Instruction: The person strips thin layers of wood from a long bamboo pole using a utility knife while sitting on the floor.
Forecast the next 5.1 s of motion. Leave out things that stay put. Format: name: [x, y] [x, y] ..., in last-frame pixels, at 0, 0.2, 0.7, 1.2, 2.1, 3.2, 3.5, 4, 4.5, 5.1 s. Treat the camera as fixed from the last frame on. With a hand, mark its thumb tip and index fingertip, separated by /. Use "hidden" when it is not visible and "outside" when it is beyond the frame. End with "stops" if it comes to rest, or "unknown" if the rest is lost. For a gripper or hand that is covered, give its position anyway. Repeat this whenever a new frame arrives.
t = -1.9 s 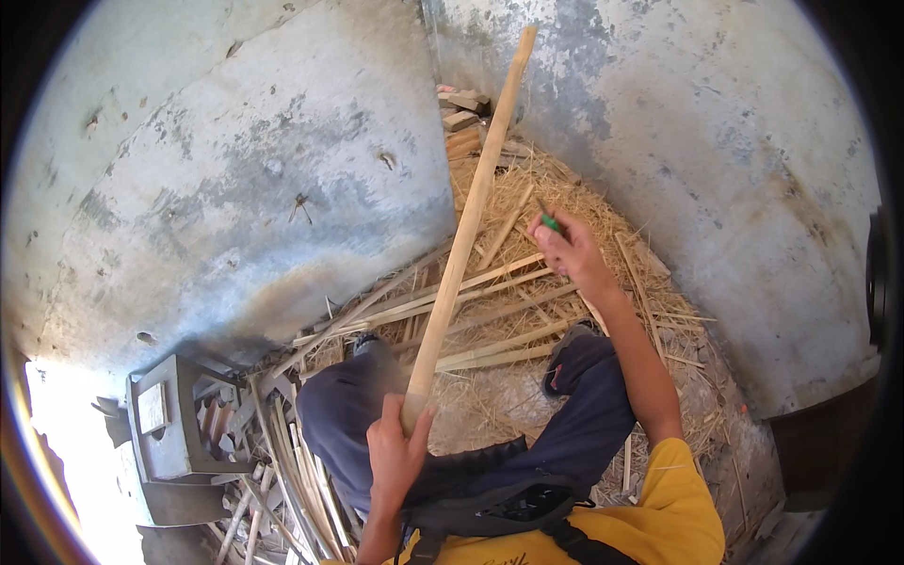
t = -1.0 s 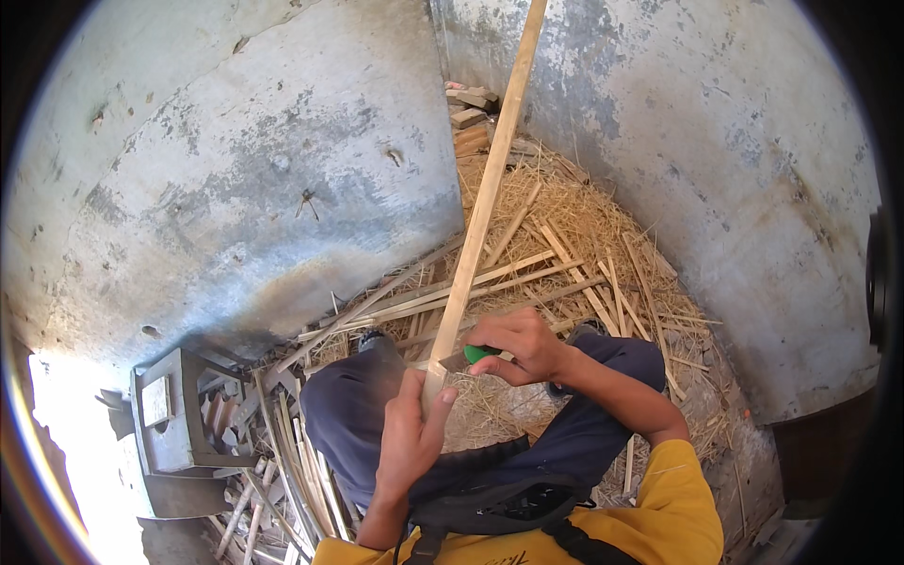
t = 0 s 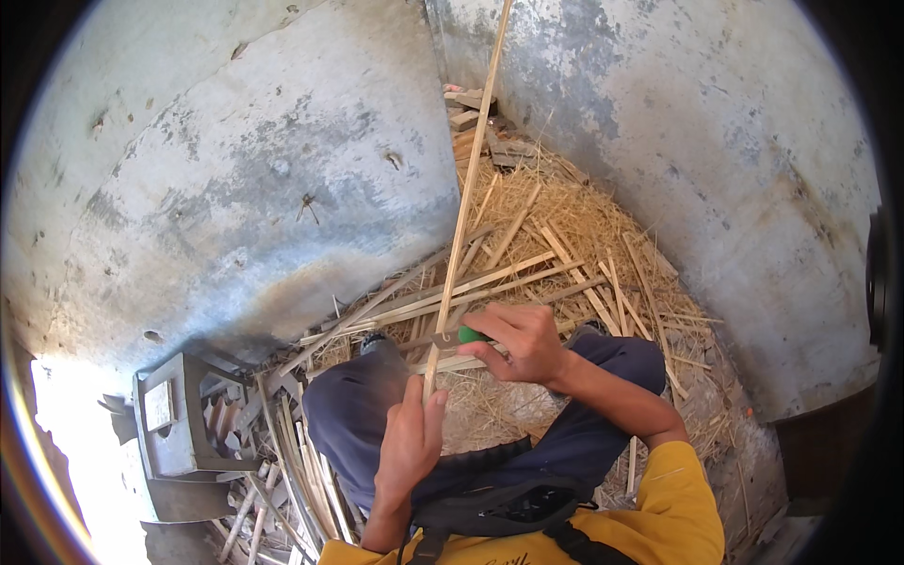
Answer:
long bamboo strip: [465, 206] [464, 205] [489, 209] [490, 240] [496, 287] [526, 271] [527, 273] [527, 255] [465, 216] [462, 212]
green utility knife: [469, 335] [467, 333] [514, 251] [534, 207] [571, 172] [572, 226] [575, 226] [575, 227] [484, 316] [463, 339]
left hand: [443, 394]/[434, 396] [439, 394]/[429, 398] [444, 421]/[432, 416] [431, 445]/[418, 449] [418, 475]/[402, 477] [439, 418]/[460, 446] [440, 416]/[461, 441] [446, 406]/[465, 427] [422, 375]/[442, 385] [430, 370]/[440, 378]
right hand: [458, 352]/[468, 327] [458, 348]/[468, 323] [496, 268]/[504, 251] [522, 209]/[525, 198] [558, 164]/[561, 163] [550, 206]/[534, 186] [554, 205]/[537, 185] [568, 197]/[544, 181] [476, 330]/[479, 308] [455, 354]/[456, 330]

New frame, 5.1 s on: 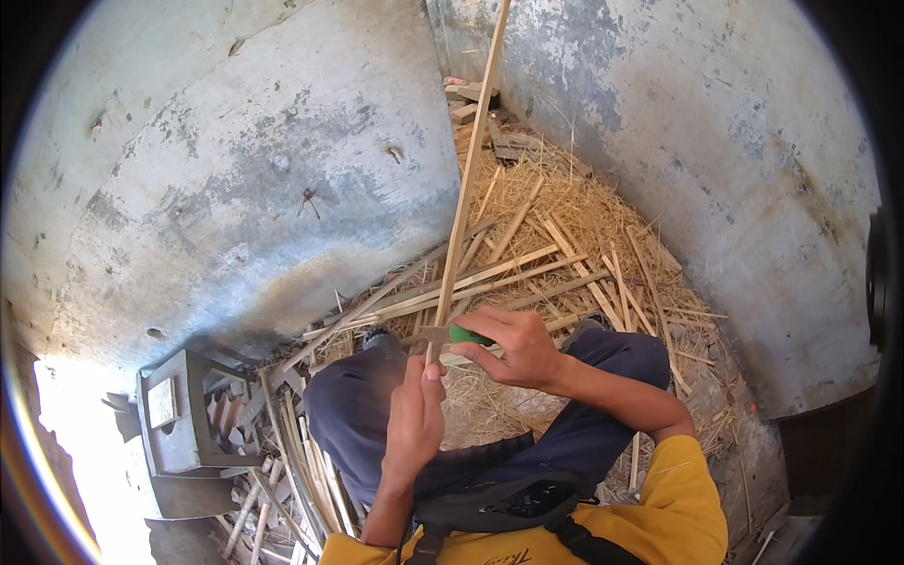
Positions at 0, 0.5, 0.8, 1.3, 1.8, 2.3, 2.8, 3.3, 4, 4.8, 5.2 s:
long bamboo strip: [462, 206] [461, 206] [452, 205] [470, 221] [464, 241] [467, 261] [481, 293] [486, 306] [449, 233] [476, 216] [472, 215]
green utility knife: [463, 335] [462, 329] [460, 320] [489, 278] [491, 257] [506, 223] [546, 185] [553, 180] [556, 222] [483, 336] [478, 341]
left hand: [431, 366]/[441, 374] [433, 366]/[440, 376] [427, 369]/[433, 380] [433, 392]/[434, 400] [424, 417]/[419, 421] [413, 440]/[411, 449] [411, 474]/[407, 480] [413, 482]/[408, 486] [399, 407]/[404, 409] [448, 372]/[432, 367] [445, 378]/[429, 367]
right hand: [456, 350]/[456, 326] [455, 343]/[458, 321] [453, 336]/[457, 312] [479, 286]/[484, 269] [481, 268]/[486, 253] [491, 232]/[496, 223] [524, 191]/[529, 186] [540, 180]/[546, 176] [548, 205]/[538, 215] [476, 355]/[477, 329] [469, 361]/[472, 336]

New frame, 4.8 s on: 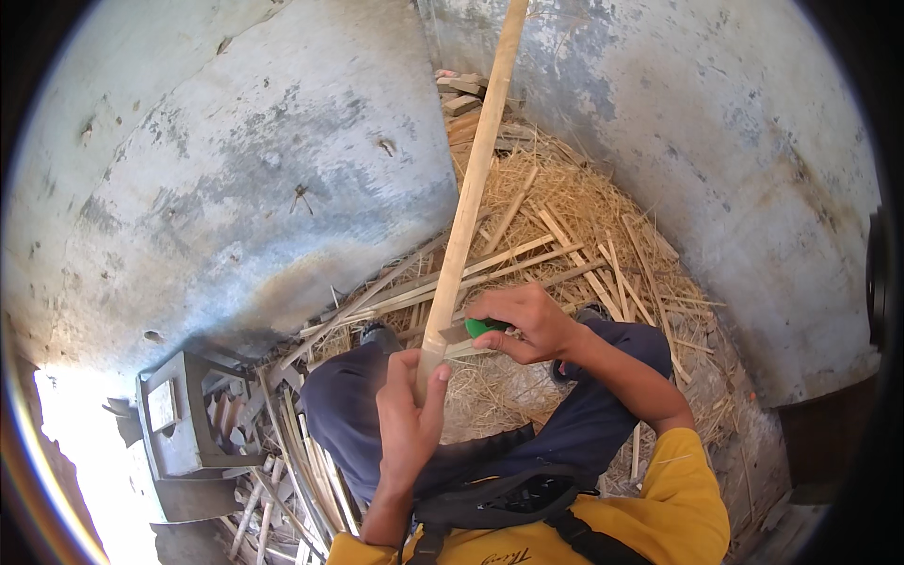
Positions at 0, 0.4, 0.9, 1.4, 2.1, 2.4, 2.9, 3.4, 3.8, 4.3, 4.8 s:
long bamboo strip: [469, 206] [464, 206] [454, 206] [456, 204] [467, 202] [465, 227] [483, 280] [481, 284] [493, 263] [490, 240] [511, 249]
green utility knife: [479, 328] [474, 334] [467, 325] [471, 308] [492, 256] [505, 222] [555, 158] [554, 161] [577, 171] [543, 237] [548, 239]
left hand: [444, 366]/[428, 361] [441, 371]/[425, 361] [436, 375]/[422, 362] [434, 380]/[421, 369] [427, 412]/[417, 404] [422, 430]/[413, 423] [417, 471]/[410, 468] [409, 468]/[407, 471] [412, 437]/[413, 445] [418, 400]/[441, 427] [427, 403]/[450, 439]
right hand: [472, 348]/[473, 321] [465, 353]/[467, 328] [457, 345]/[461, 316] [461, 321]/[465, 295] [477, 269]/[482, 249] [490, 228]/[495, 215] [534, 157]/[539, 149] [545, 154]/[539, 159] [558, 165]/[563, 163] [521, 213]/[498, 207] [529, 224]/[502, 196]

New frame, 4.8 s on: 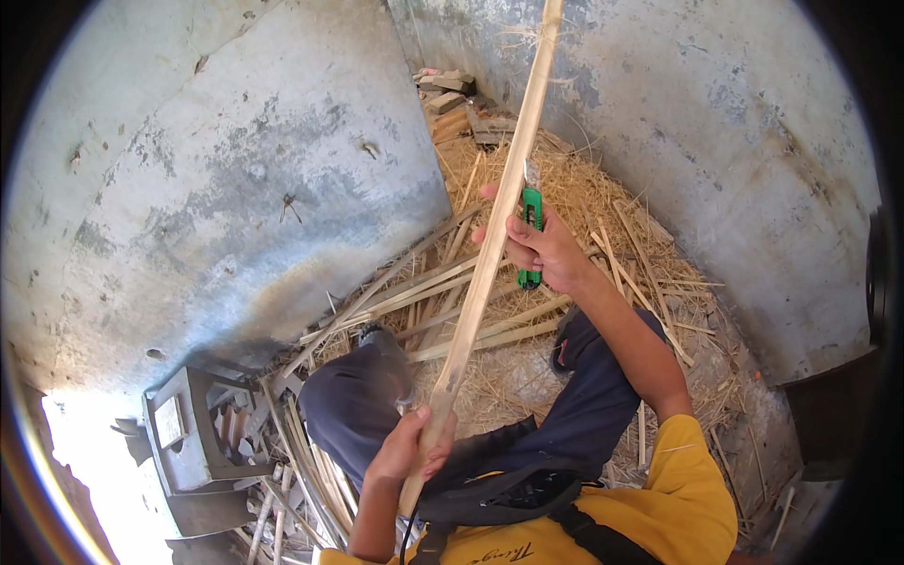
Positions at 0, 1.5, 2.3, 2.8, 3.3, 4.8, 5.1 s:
long bamboo strip: [494, 243] [442, 204] [434, 204] [434, 203] [447, 224] [476, 282] [445, 241]
green utility knife: [531, 230] [448, 322] [449, 309] [448, 304] [470, 256] [542, 165] [538, 217]
left hand: [422, 401]/[448, 437] [413, 353]/[437, 353] [416, 360]/[424, 343] [412, 367]/[417, 348] [414, 395]/[420, 378] [411, 454]/[413, 440] [403, 420]/[393, 402]
right hand: [510, 216]/[482, 190] [441, 337]/[444, 313] [440, 323]/[444, 303] [441, 319]/[443, 299] [459, 266]/[466, 250] [524, 161]/[526, 164] [516, 182]/[506, 188]

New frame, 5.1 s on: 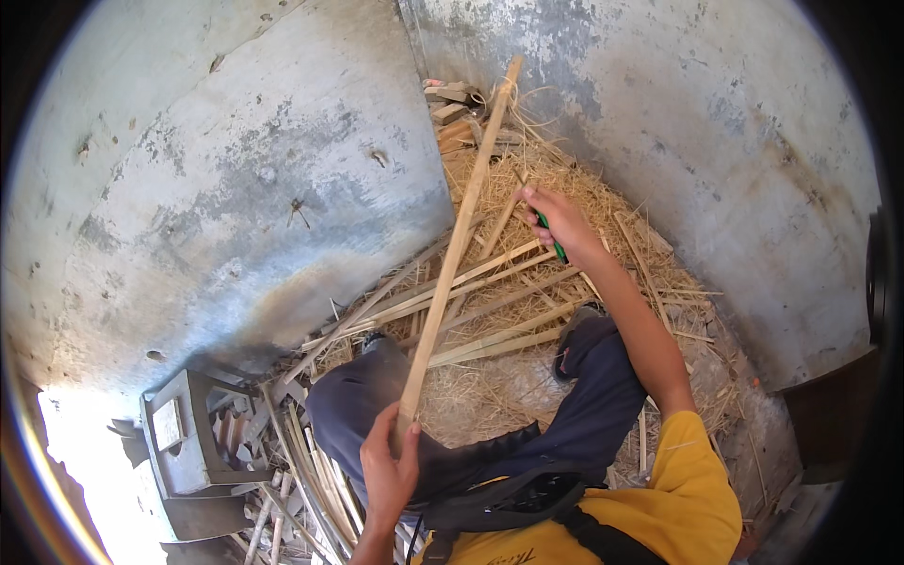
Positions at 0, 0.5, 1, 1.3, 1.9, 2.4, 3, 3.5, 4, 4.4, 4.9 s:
long bamboo strip: [456, 247] [459, 217] [456, 211] [451, 212] [443, 213] [452, 215] [469, 242] [490, 285] [486, 287] [464, 235] [466, 216]
green utility knife: [545, 226] [477, 293] [463, 338] [461, 340] [463, 321] [484, 257] [514, 206] [562, 150] [557, 169] [520, 237] [496, 285]
left hand: [413, 423]/[403, 406] [431, 381]/[411, 364] [435, 375]/[413, 359] [438, 377]/[416, 362] [435, 385]/[416, 369] [439, 404]/[421, 389] [435, 438]/[418, 425] [440, 468]/[423, 456] [435, 467]/[419, 454] [429, 423]/[410, 411] [446, 391]/[422, 376]
right hand: [525, 192]/[514, 198] [473, 309]/[473, 289] [461, 356]/[457, 333] [458, 359]/[455, 337] [454, 337]/[460, 316] [471, 279]/[476, 263] [503, 215]/[506, 205] [543, 144]/[544, 144] [550, 143]/[537, 157] [513, 207]/[496, 212] [459, 319]/[454, 301]

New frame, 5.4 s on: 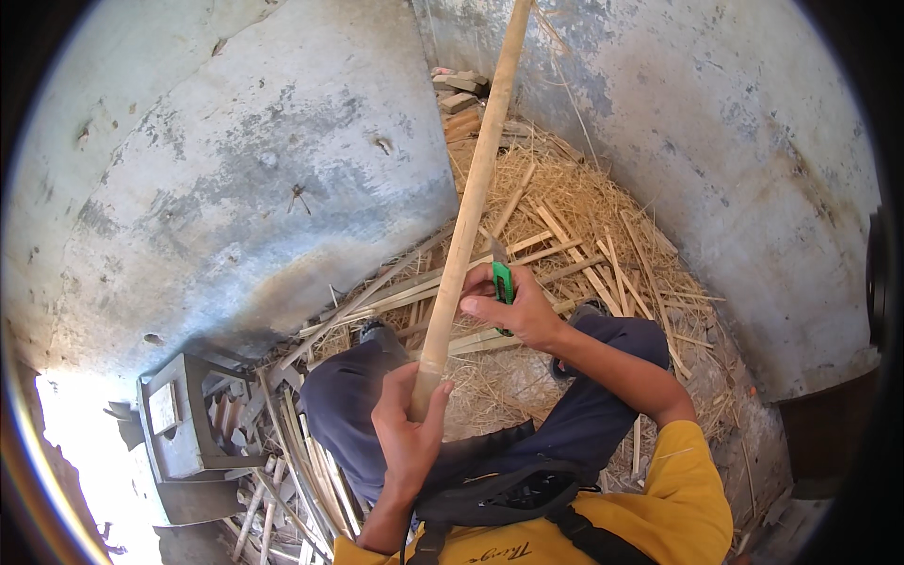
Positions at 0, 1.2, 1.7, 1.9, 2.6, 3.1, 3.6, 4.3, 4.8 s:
long bamboo strip: [470, 209] [468, 204] [447, 206] [446, 205] [440, 206] [440, 206] [453, 212] [491, 279] [507, 276]
green utility knife: [503, 284] [495, 283] [460, 340] [457, 342] [460, 316] [459, 309] [481, 255] [569, 141] [577, 137]
left hand: [446, 384]/[423, 367] [443, 374]/[420, 359] [431, 376]/[413, 361] [431, 377]/[414, 364] [432, 385]/[415, 372] [428, 392]/[412, 380] [428, 409]/[413, 398] [436, 465]/[419, 454] [441, 454]/[422, 441]
right hand: [462, 308]/[459, 293] [458, 298]/[455, 292] [454, 361]/[451, 332] [451, 363]/[449, 334] [450, 334]/[455, 305] [451, 328]/[454, 299] [466, 278]/[473, 255] [549, 136]/[548, 123] [563, 139]/[560, 128]

